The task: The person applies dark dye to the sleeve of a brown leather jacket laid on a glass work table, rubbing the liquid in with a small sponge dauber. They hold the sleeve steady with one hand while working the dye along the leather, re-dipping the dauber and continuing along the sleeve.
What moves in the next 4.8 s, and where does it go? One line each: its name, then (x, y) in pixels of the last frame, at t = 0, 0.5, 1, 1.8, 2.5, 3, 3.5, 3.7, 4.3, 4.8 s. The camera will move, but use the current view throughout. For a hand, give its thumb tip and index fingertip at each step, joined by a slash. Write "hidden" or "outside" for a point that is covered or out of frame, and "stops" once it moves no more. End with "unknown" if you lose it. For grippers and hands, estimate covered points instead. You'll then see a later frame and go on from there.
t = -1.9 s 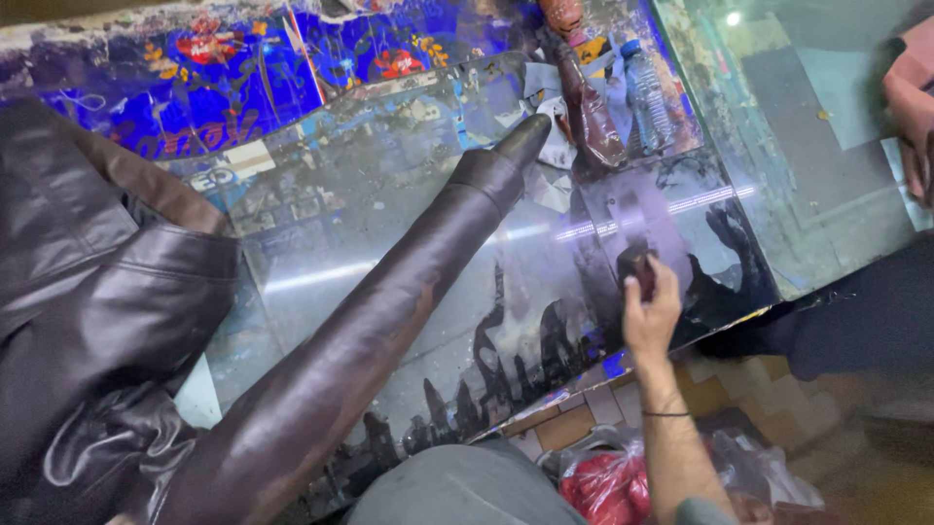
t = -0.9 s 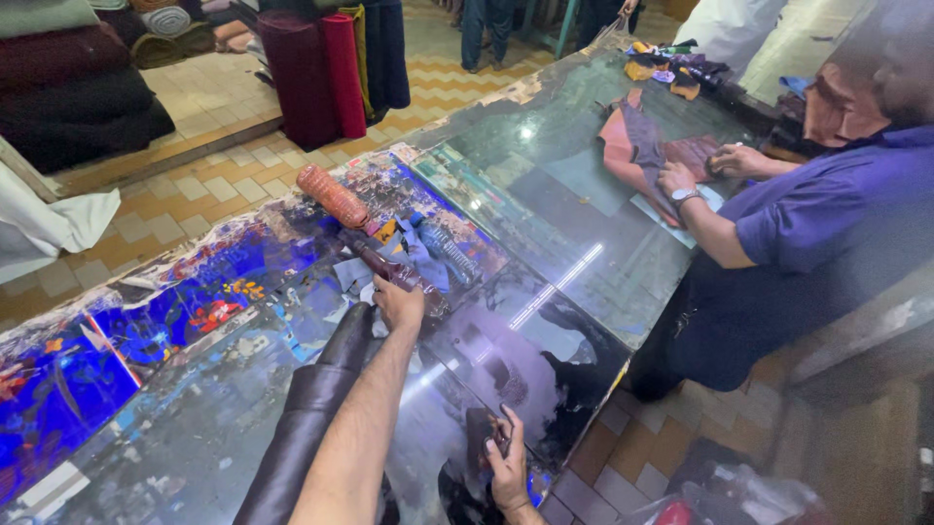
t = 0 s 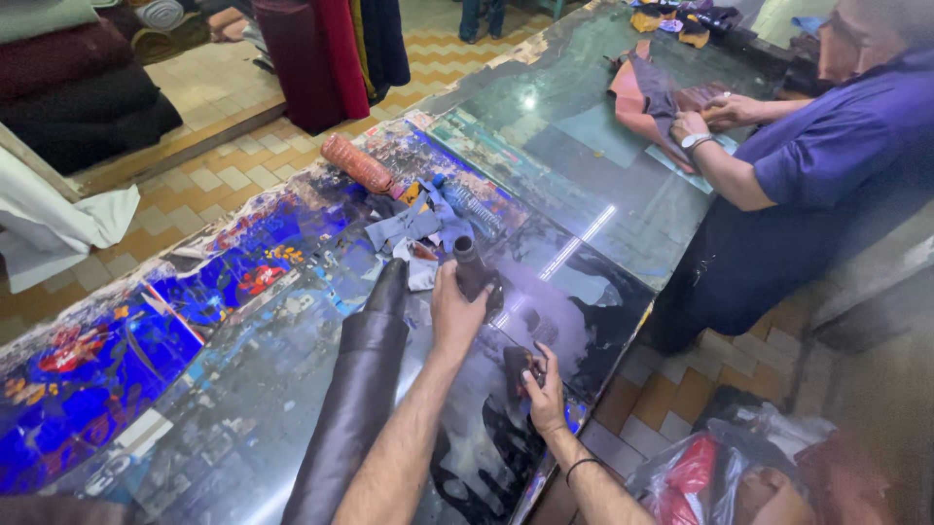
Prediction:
plastic bottle of dark dye: (476, 277) (432, 396) (425, 376) (464, 343) (464, 336) (456, 335) stops
left hand: (492, 280)/(460, 256) (456, 390)/(432, 374) (450, 367)/(421, 355) (483, 341)/(453, 329) (489, 328)/(466, 311) (481, 325)/(459, 308) stops
right hand: (521, 361)/(534, 327) (536, 367)/(552, 335) (538, 366)/(538, 328) (539, 362)/(530, 325) (534, 371)/(525, 332) (532, 373)/(521, 333) (529, 375)/(518, 337) stops

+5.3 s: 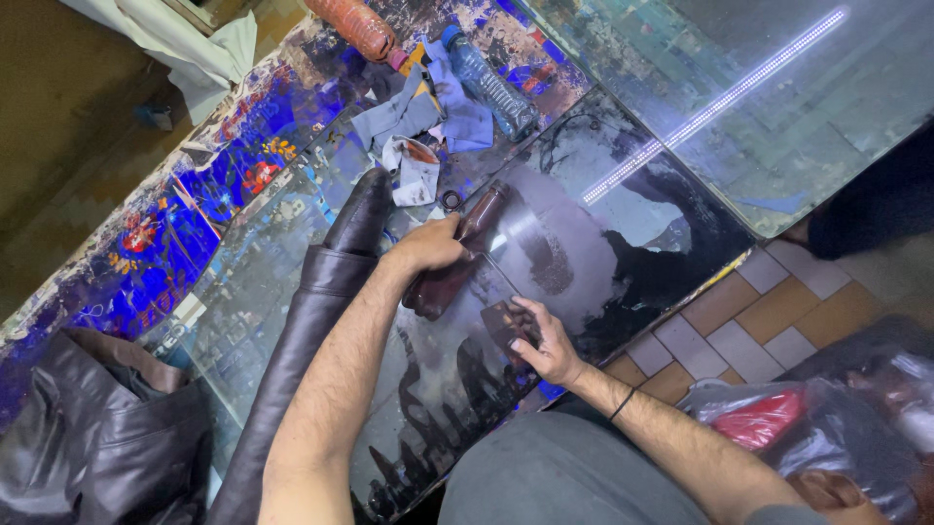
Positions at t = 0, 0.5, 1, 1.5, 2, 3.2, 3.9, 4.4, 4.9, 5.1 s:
dark sponge dauber: (508, 324) (508, 323) (507, 324) (580, 199) (576, 234) (560, 214) (577, 228) (590, 240) (482, 283) (436, 301)
plastic bottle of dark dye: (458, 251) (461, 251) (462, 252) (468, 250) (461, 247) (426, 118) stops
brown leather jacket: (142, 435) (142, 435) (142, 435) (142, 435) (142, 435) (142, 435) (142, 435) (142, 435) outside outside
dark tapered sleeve form: (362, 211) (362, 211) (362, 211) (362, 211) (362, 211) (362, 211) (362, 211) (362, 211) (289, 257) (254, 279)
left hand: (472, 256)/(461, 227) (472, 256)/(461, 227) (470, 256)/(459, 229) (476, 261)/(469, 216) (478, 245)/(466, 215) (434, 160)/(388, 141) (426, 424)/(406, 416) (368, 492)/(339, 496) outside outside
right hand: (506, 338)/(506, 288) (506, 338)/(506, 288) (506, 338)/(506, 288) (580, 190)/(578, 168) (589, 205)/(568, 210) (556, 231)/(551, 205) (578, 255)/(572, 234) (596, 255)/(592, 242) unknown

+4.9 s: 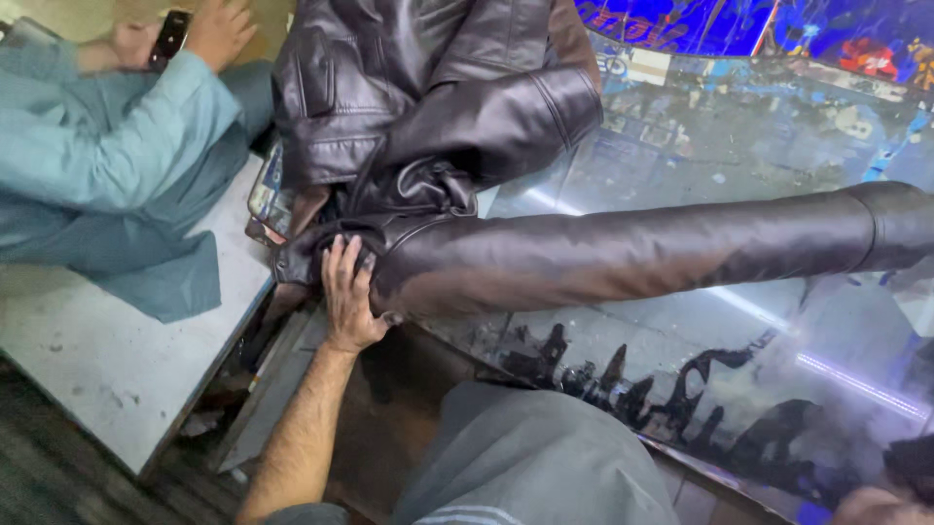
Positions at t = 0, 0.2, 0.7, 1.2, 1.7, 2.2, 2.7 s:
dark sponge dauber: (885, 402) (845, 364) (782, 329) (746, 361) (783, 348) outside outside
brown leather jacket: (445, 182) (451, 149) (426, 153) (428, 167) (416, 151) (418, 158) (421, 133)
dark tapered sleeve form: outside (931, 194) outside outside outside outside (888, 158)
left hand: (400, 306)/(366, 250) (388, 227)/(380, 174) (367, 200)/(360, 171) outside (372, 148)/(360, 105) (360, 283)/(359, 220) (364, 225)/(377, 159)

